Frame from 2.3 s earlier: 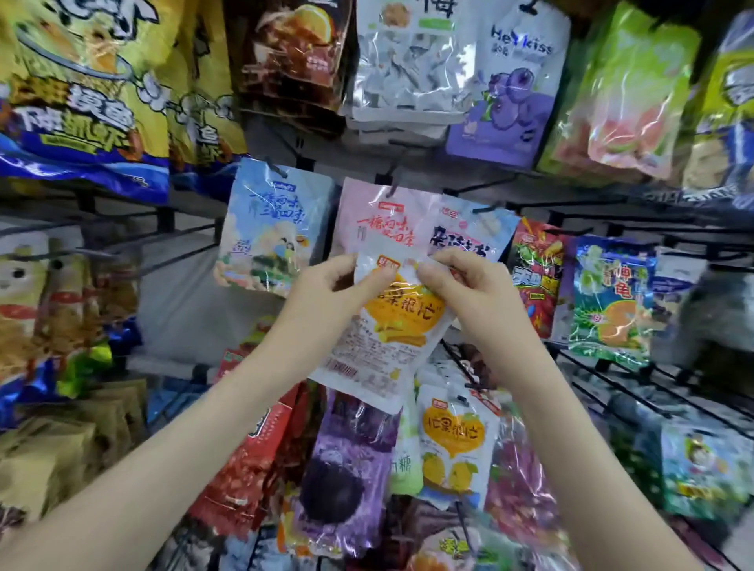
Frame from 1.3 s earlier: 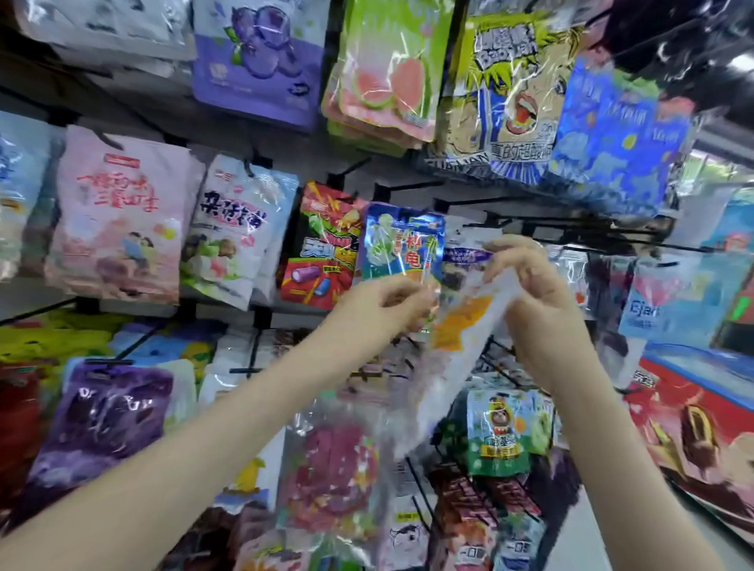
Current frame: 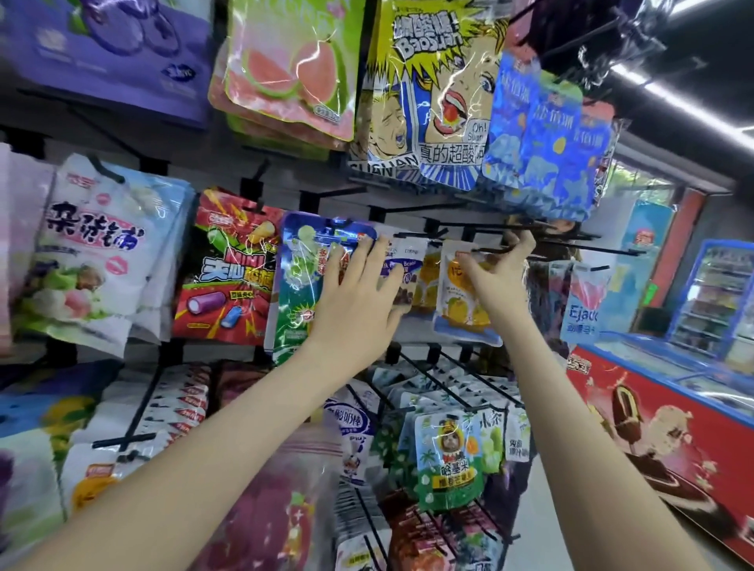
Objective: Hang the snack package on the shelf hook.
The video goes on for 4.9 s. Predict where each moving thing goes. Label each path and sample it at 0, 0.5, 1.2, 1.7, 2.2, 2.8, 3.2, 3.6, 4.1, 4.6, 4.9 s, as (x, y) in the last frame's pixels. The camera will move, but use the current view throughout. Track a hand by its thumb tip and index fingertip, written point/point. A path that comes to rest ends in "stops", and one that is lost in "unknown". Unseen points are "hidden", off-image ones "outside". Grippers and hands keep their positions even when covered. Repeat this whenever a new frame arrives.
white and yellow mango snack pouch: (469, 294) (431, 286) (437, 282) stops
white and purple milk cocoa bean pouch: hidden hidden outside outside outside outside outside outside outside outside (271, 453)
left hand: (397, 306)/(388, 272) (362, 293)/(369, 259) outside outside outside outside outside outside outside outside (153, 569)/(131, 539)
right hand: (462, 251)/(508, 229) (421, 283)/(444, 253) outside/(415, 539) outside outside outside outside outside outside outside (232, 554)/(279, 399)

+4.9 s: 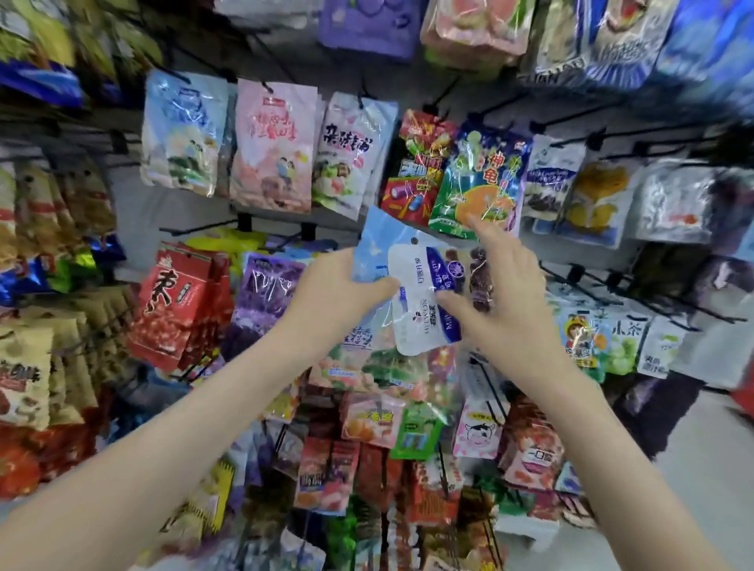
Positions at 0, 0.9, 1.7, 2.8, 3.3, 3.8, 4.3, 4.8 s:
light blue snack pouch: (377, 308) (494, 210) (460, 203) (299, 210) (151, 115) (183, 131) (196, 138) (199, 137)
white and purple milk cocoa bean pouch: (436, 294) (623, 234) (561, 188) (545, 172) stops
left hand: (405, 279)/(385, 281) (501, 180)/(504, 171) (462, 176)/(463, 179) (290, 163)/(295, 149) (104, 79)/(51, 8) (146, 92)/(127, 42) (195, 134)/(171, 77) (209, 139)/(192, 91)
right hand: (434, 290)/(463, 219) (648, 181)/(650, 183) (586, 141)/(608, 142) (308, 131)/(309, 142) (137, 39)/(134, 44) (162, 37)/(160, 46) (239, 128)/(246, 92) (250, 159)/(267, 116)

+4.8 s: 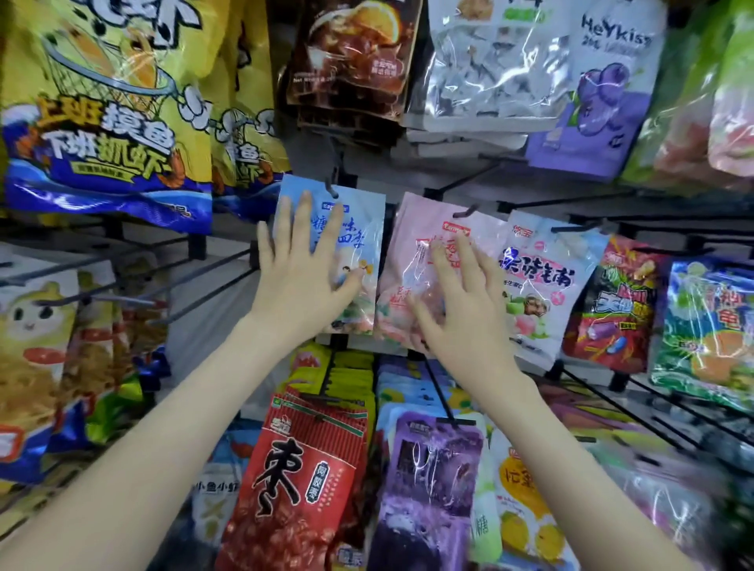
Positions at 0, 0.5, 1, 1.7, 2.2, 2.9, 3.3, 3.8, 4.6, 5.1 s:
left hand: (358, 264)/(335, 204) (476, 312)/(465, 256) (479, 319)/(466, 261) (636, 342)/(663, 284) (753, 332)/(731, 287) (743, 334)/(717, 286) (747, 332)/(722, 283) (744, 330)/(724, 282) (671, 332)/(647, 283) (197, 370)/(204, 317)
right hand: (414, 291)/(438, 239) (508, 286)/(545, 246) (511, 300)/(516, 256) (665, 342)/(706, 277) (746, 333)/(726, 288) (701, 309)/(723, 271) (725, 313)/outside (711, 327)/(749, 280) outside/(741, 262) (253, 329)/(275, 272)

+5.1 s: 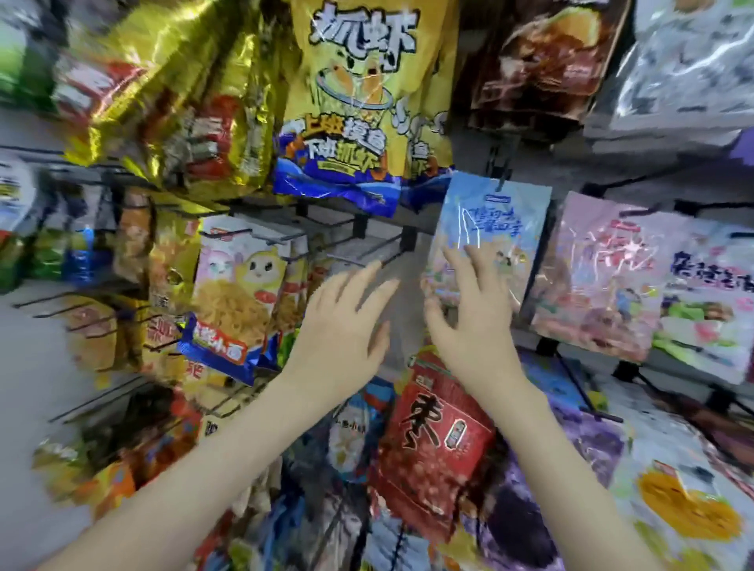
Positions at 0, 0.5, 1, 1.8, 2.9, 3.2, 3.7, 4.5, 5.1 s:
left hand: (382, 322)/(387, 283) (283, 381)/(289, 335) (179, 416)/(186, 371) (221, 317)/(229, 289) (13, 226)/(3, 190) (24, 228)/(17, 193) (51, 216)/(39, 176) (57, 59)/(79, 14) (108, 38)/(147, 27)
right hand: (431, 296)/(446, 253) (317, 335)/(359, 274) (213, 388)/(220, 331) (235, 318)/(260, 273) (143, 272)/(169, 238) (158, 267)/(182, 242) (148, 245)/(165, 216) (84, 60)/outside (114, 60)/(148, 21)

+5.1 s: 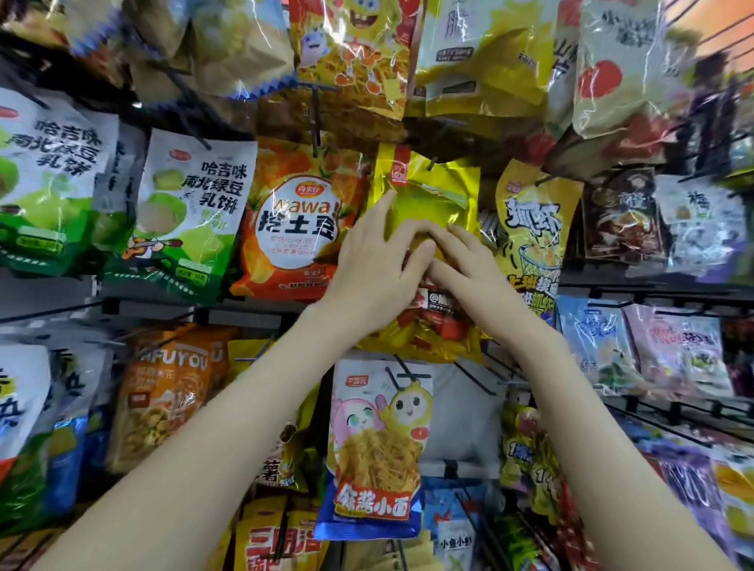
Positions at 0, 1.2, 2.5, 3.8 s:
left hand: (428, 240)/(427, 223) (482, 216)/(451, 182) (195, 254)/(191, 208) (91, 198)/(72, 144)
right hand: (422, 255)/(420, 216) (498, 207)/(507, 184) (242, 251)/(274, 207) (163, 189)/(186, 166)

